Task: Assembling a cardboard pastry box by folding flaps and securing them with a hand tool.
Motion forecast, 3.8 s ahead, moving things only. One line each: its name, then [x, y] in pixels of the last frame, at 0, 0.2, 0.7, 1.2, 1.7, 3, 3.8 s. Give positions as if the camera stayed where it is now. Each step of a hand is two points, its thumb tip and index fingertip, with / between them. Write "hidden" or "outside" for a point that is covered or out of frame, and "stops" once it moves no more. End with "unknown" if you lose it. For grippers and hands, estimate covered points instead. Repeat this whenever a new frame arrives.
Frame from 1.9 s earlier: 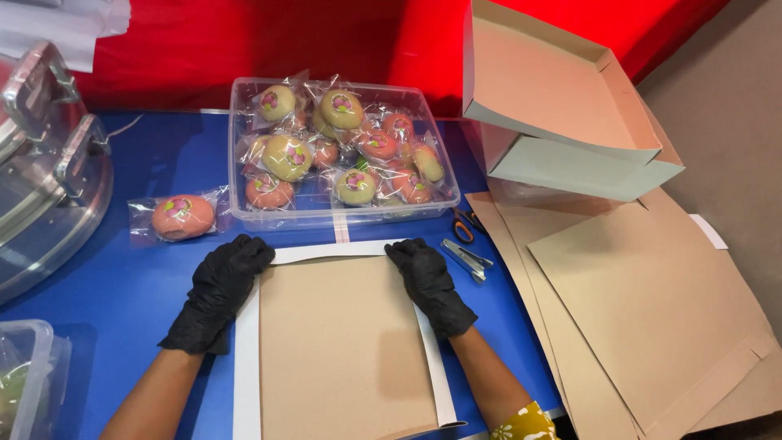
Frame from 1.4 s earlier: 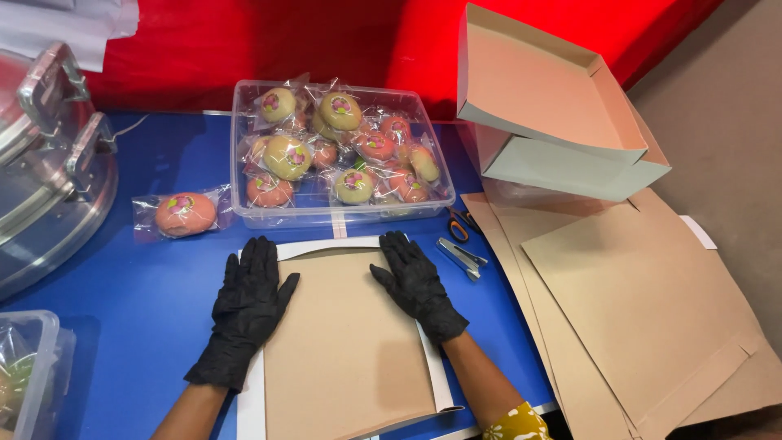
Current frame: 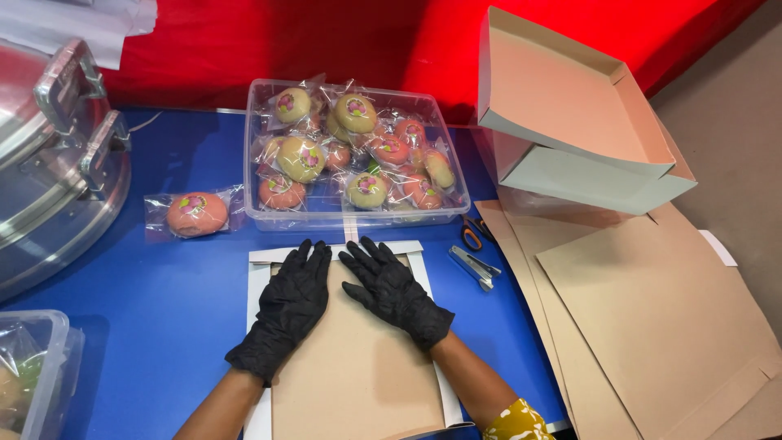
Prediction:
brown cardboard box tray with white flaps: [352, 345] [353, 345] [353, 346] [352, 347] [350, 347] [366, 355] [353, 351]
left hand: [330, 288]/[335, 251] [330, 285]/[334, 250] [344, 283]/[335, 246] [345, 274]/[334, 244] [348, 278]/[348, 246] [290, 277]/[267, 242] [267, 261]/[263, 256]
right hand: [346, 289]/[339, 259] [345, 289]/[339, 259] [345, 296]/[347, 248] [347, 296]/[353, 249] [365, 289]/[397, 245] [422, 274]/[417, 248] [382, 253]/[376, 243]

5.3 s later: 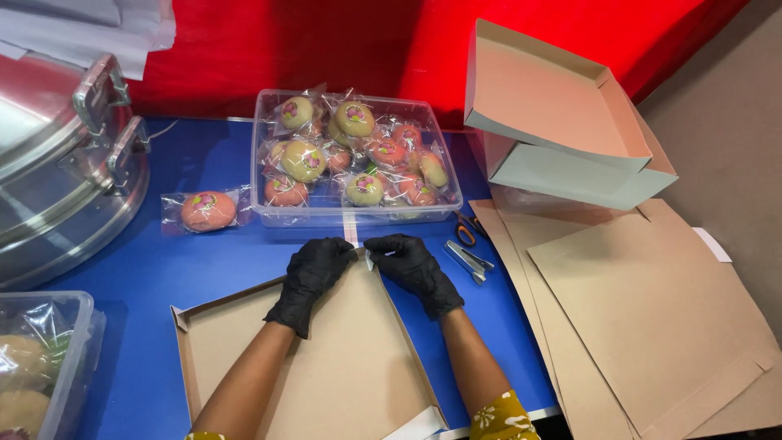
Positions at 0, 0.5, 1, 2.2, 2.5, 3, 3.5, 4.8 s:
brown cardboard box tray with white flaps: [312, 367] [311, 366] [312, 368] [307, 353] [305, 352] [301, 360] stops
small metal stapler: [469, 260] [469, 260] [469, 260] [469, 260] [461, 254] [427, 259] [424, 268] [389, 246]
left hand: [356, 251]/[354, 249] [356, 256]/[357, 255] [351, 257]/[352, 251] [379, 252]/[375, 247] [377, 255]/[374, 246] [376, 259]/[372, 248] [372, 260]/[369, 243] [368, 259]/[374, 224]
right hand: [370, 256]/[367, 242] [364, 252]/[364, 240] [356, 255]/[357, 245] [395, 247]/[402, 229] [456, 266]/[464, 251] [419, 265]/[428, 253] [417, 279]/[425, 270] [380, 259]/[382, 252]

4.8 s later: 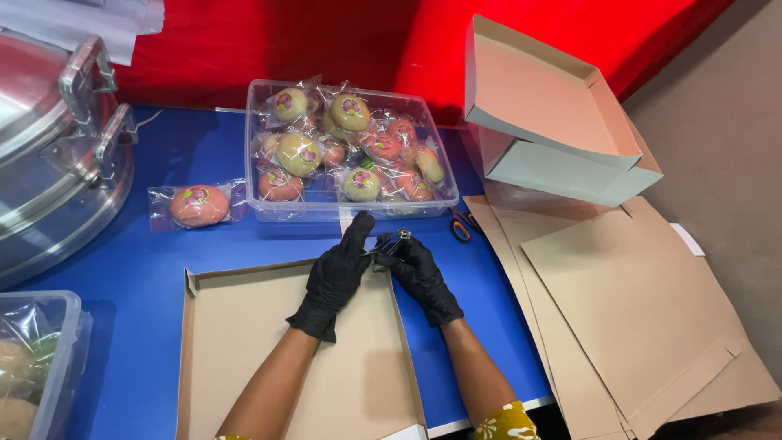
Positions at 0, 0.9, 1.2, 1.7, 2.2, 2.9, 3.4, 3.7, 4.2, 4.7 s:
brown cardboard box tray with white flaps: [299, 361] [301, 362] [300, 360] [298, 359] [296, 356] [268, 364] [241, 366] [241, 367] [315, 359] [314, 385]
small metal stapler: [391, 243] [388, 243] [389, 242] [390, 243] [388, 243] [451, 237] [422, 248] [399, 280] [421, 256] [428, 248]
left hand: [365, 255]/[372, 221] [364, 258]/[373, 223] [364, 265]/[369, 221] [382, 270]/[374, 223] [381, 265]/[375, 244] [309, 240]/[322, 221] [257, 222]/[269, 204] [257, 230]/[268, 212] [259, 245]/[257, 222] [328, 267]/[326, 250]
right hand: [379, 256]/[381, 249] [373, 257]/[375, 248] [373, 257]/[377, 253] [375, 256]/[375, 248] [378, 254]/[378, 250] [439, 230]/[434, 227] [396, 254]/[399, 260] [388, 315]/[385, 293] [393, 266]/[397, 260] [397, 249]/[420, 261]

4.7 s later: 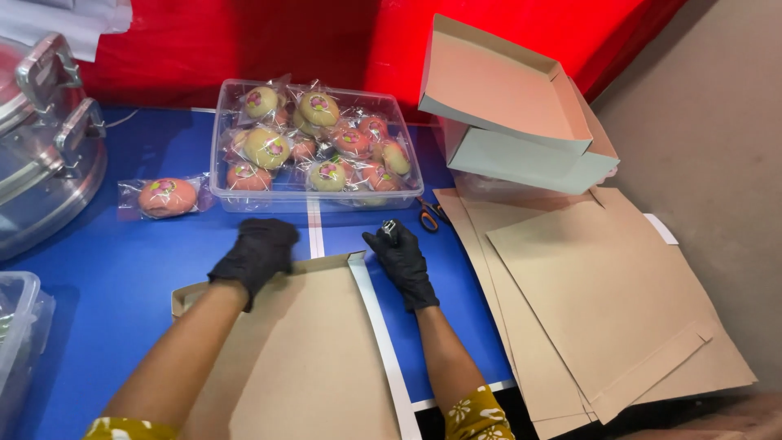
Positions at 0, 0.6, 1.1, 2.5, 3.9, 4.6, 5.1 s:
brown cardboard box tray with white flaps: [283, 370] [290, 368] [301, 365] [341, 347] [368, 324] stops
small metal stapler: [389, 232] [374, 238] [390, 232] [296, 245] [299, 236] [308, 223] [297, 219]
left hand: [300, 256]/[298, 239] [344, 245]/[350, 237] [357, 258]/[357, 240] [290, 230]/[290, 227] [272, 234]/[269, 233] stops
right hand: [363, 236]/[384, 246] [359, 263]/[368, 251] [359, 250]/[371, 242] [285, 246]/[300, 238] [272, 225]/[277, 217] [286, 215]/[296, 214] [280, 233]/[287, 213]

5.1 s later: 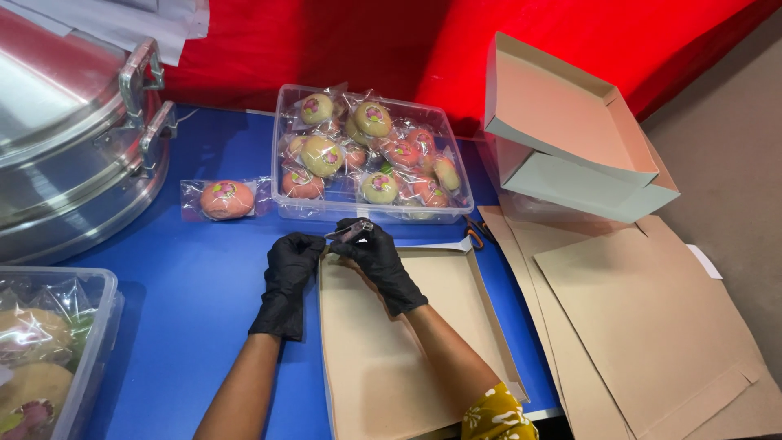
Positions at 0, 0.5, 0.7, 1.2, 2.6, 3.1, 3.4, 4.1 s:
brown cardboard box tray with white flaps: [415, 339] [416, 338] [416, 338] [416, 340] [413, 344] [414, 347] [397, 350] [353, 346]
small metal stapler: [351, 232] [348, 234] [348, 233] [343, 233] [339, 235] [353, 232] [415, 214] [441, 236]
left hand: [322, 242]/[316, 239] [324, 243]/[307, 215] [325, 244]/[308, 217] [319, 239]/[310, 217] [336, 262]/[327, 229] [341, 267]/[333, 224] [322, 254]/[326, 229] [387, 266]/[394, 244]
right hand: [334, 245]/[342, 225] [327, 251]/[335, 242] [325, 248]/[337, 244] [325, 246]/[334, 243] [320, 249]/[332, 247] [326, 244]/[338, 247] [398, 213]/[404, 206] [421, 239]/[420, 234]

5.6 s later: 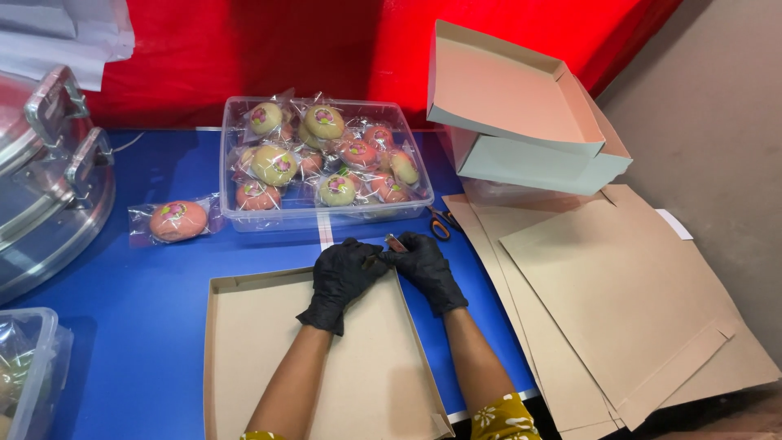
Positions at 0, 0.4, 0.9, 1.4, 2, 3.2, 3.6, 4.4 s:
small metal stapler: [397, 246] [394, 250] [386, 257] [396, 249] [393, 252] [395, 250] [437, 241] [412, 233]
left hand: [384, 262]/[377, 258] [382, 258]/[379, 239] [381, 261]/[380, 237] [385, 264]/[383, 239] [386, 267]/[384, 237] [386, 259]/[380, 240] stops
right hand: [382, 255]/[391, 250] [387, 259]/[388, 244] [386, 272]/[381, 254] [389, 258]/[389, 239] [391, 262]/[390, 246] [389, 259]/[387, 242] [440, 217]/[426, 222] [400, 247]/[398, 230]

